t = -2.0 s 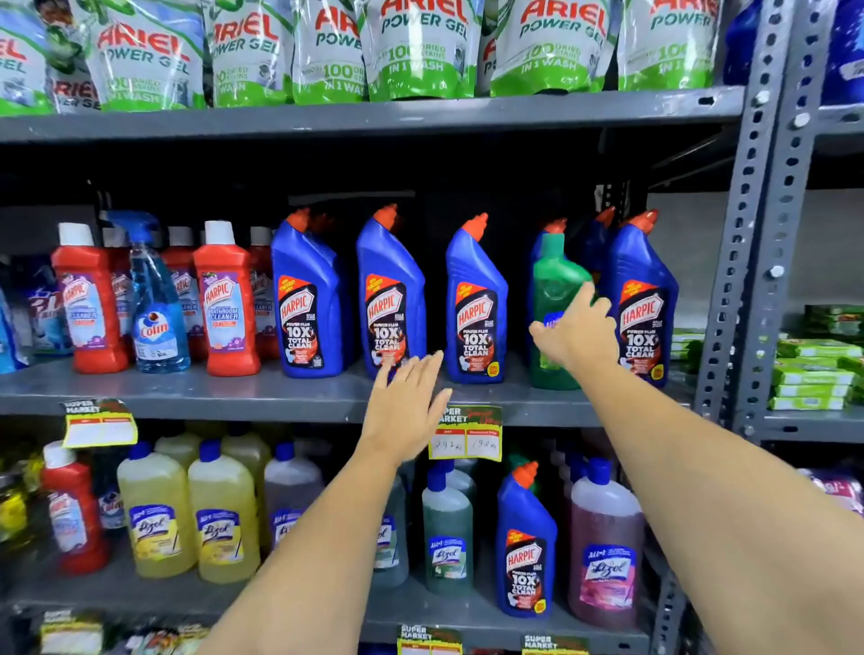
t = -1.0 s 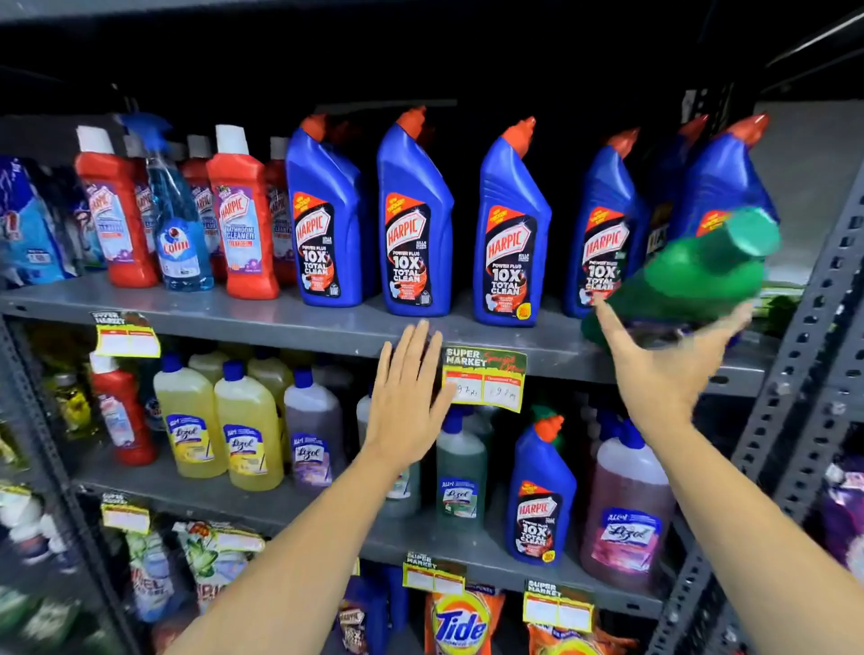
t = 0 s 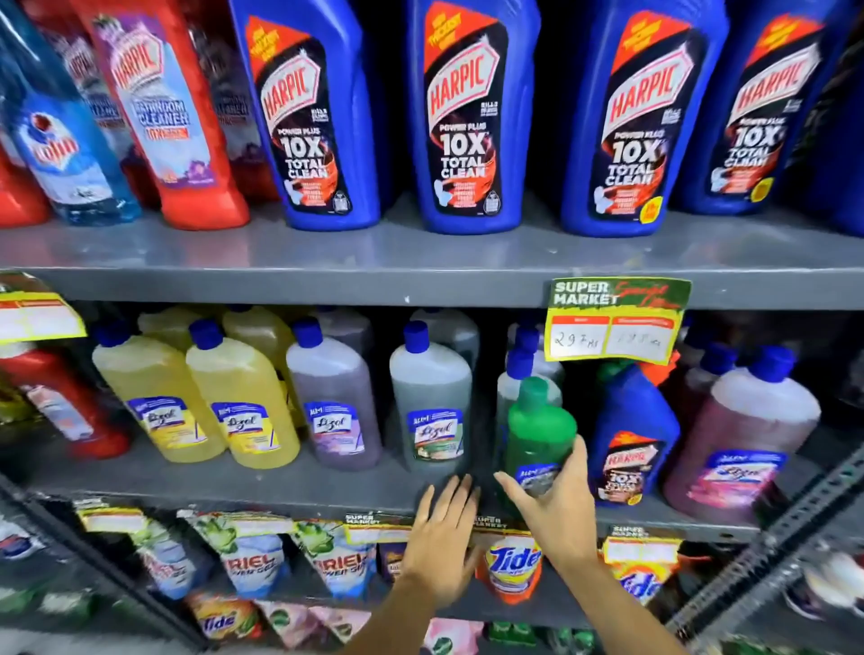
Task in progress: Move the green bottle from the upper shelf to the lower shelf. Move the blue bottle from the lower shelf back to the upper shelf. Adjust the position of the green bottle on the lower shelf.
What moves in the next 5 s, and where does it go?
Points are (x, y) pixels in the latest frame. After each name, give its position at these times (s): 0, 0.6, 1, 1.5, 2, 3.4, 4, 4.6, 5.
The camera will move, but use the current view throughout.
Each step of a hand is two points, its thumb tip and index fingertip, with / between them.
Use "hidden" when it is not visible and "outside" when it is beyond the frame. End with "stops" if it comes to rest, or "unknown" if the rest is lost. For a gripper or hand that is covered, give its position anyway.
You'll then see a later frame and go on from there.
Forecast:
blue Harpic bottle: (632, 432) (632, 432) (632, 430) (732, 473) outside (813, 62) (813, 62) (817, 84) (817, 84)
left hand: (476, 560)/(470, 502) (483, 539)/(470, 497) (487, 537)/(473, 489) (509, 482)/(526, 444) (586, 267)/(556, 252) (580, 266)/(565, 247) (576, 269)/(563, 249) (503, 494)/(496, 474) (491, 546)/(481, 503)
right hand: (496, 475)/(549, 436) (606, 492)/(657, 472) (582, 454)/(674, 430) (634, 504)/(728, 471) outside (701, 193)/(832, 132) (708, 187)/(855, 135) (573, 459)/(589, 411) (491, 465)/(554, 434)

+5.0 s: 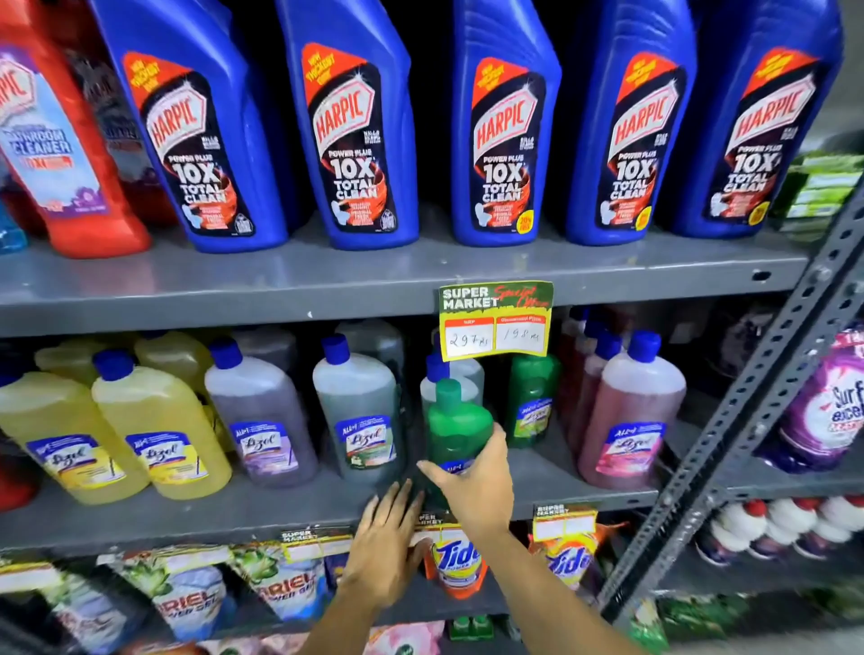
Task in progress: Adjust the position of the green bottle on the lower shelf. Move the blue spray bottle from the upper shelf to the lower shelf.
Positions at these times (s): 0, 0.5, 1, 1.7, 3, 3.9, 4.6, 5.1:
green Lizol bottle: (456, 438) (497, 431) (550, 422) (544, 421) (473, 450) hidden hidden hidden
blue Colin spray bottle: (7, 232) (7, 232) (7, 232) (7, 232) (7, 232) outside outside outside
left hand: (427, 542)/(417, 503) (427, 528)/(421, 501) (427, 529)/(421, 499) (428, 532)/(417, 503) outside outside outside (34, 537)/(62, 499)
right hand: (417, 464)/(476, 428) (458, 454)/(511, 428) (513, 440)/(571, 417) (507, 444)/(567, 418) (72, 309)/(76, 256) outside outside outside/(36, 449)

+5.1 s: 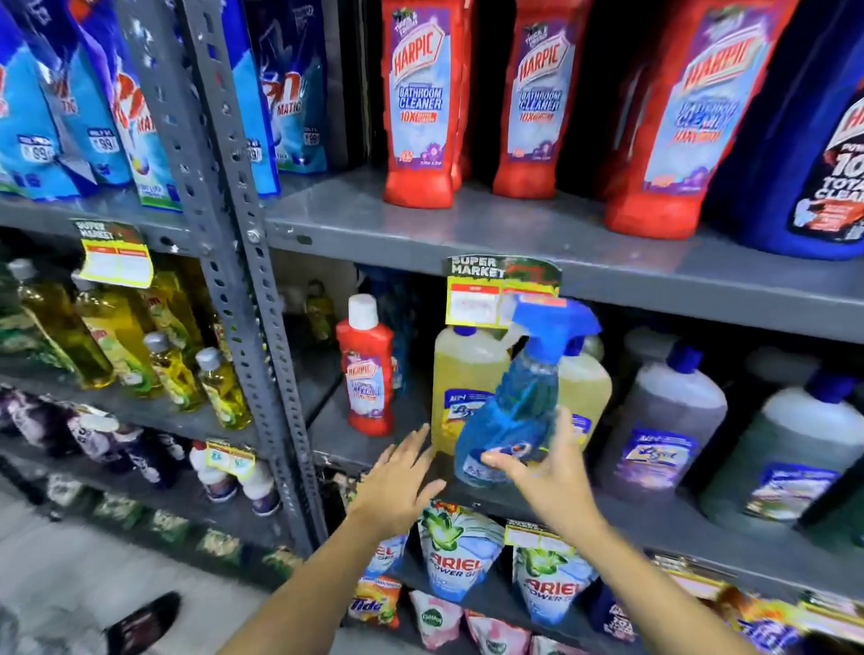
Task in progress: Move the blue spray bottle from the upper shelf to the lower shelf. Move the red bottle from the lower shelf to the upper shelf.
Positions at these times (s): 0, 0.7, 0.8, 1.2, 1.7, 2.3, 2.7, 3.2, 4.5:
blue Colin spray bottle: (517, 401) (494, 415) stops
red Harpic bottle: (366, 369) (366, 369) (366, 369) (366, 369) (368, 366) (365, 290) outside (541, 69) (538, 80)
left hand: (444, 477)/(436, 443) (436, 490)/(421, 476) (436, 495)/(423, 473) (405, 489)/(400, 454) (408, 492)/(400, 454) (407, 481)/(410, 436) (393, 287)/(406, 270) (441, 238)/(454, 227) (442, 237)/(455, 226)
right hand: (482, 460)/(521, 407) (492, 473)/(528, 439) (501, 475)/(530, 451) (398, 413)/(406, 378) (352, 378)/(372, 366) (342, 322)/(361, 289) outside (523, 74)/(542, 49) (512, 190)/(536, 147)

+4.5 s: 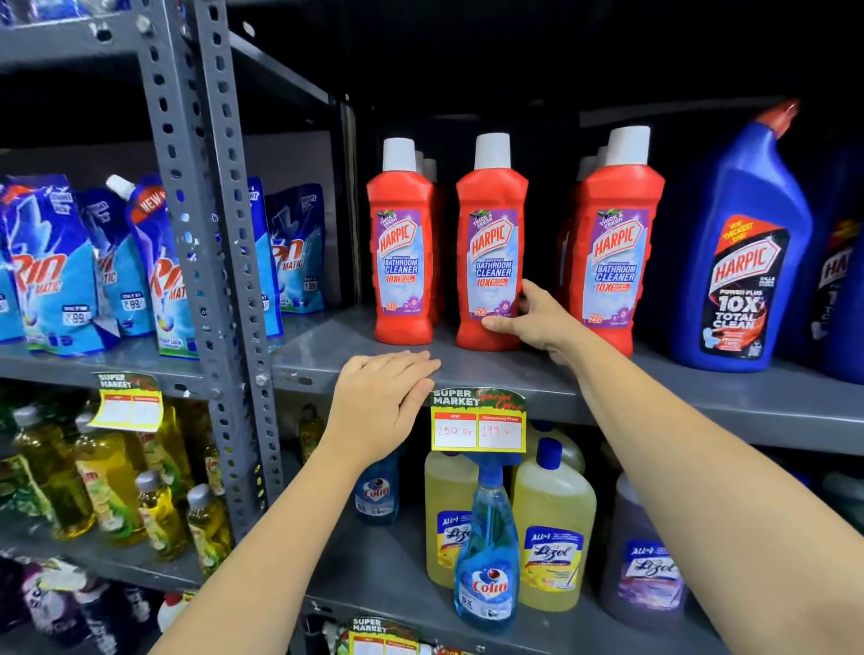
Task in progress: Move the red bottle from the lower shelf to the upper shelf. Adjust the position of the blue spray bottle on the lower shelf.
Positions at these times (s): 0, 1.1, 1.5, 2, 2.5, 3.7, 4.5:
blue Colin spray bottle: (487, 547) (487, 547) (489, 540) (459, 529) (400, 509) (363, 488) (363, 489)
left hand: (424, 374)/(435, 362) (396, 552)/(402, 521) (384, 598)/(377, 572) (369, 596)/(369, 593) (366, 608)/(369, 586) (360, 626)/(352, 577) (360, 634)/(350, 581)
right hand: (480, 328)/(495, 292) (550, 527)/(550, 507) (484, 571)/(503, 517) (449, 578)/(469, 534) (389, 559)/(414, 527) (354, 532)/(381, 499) (355, 535)/(377, 499)

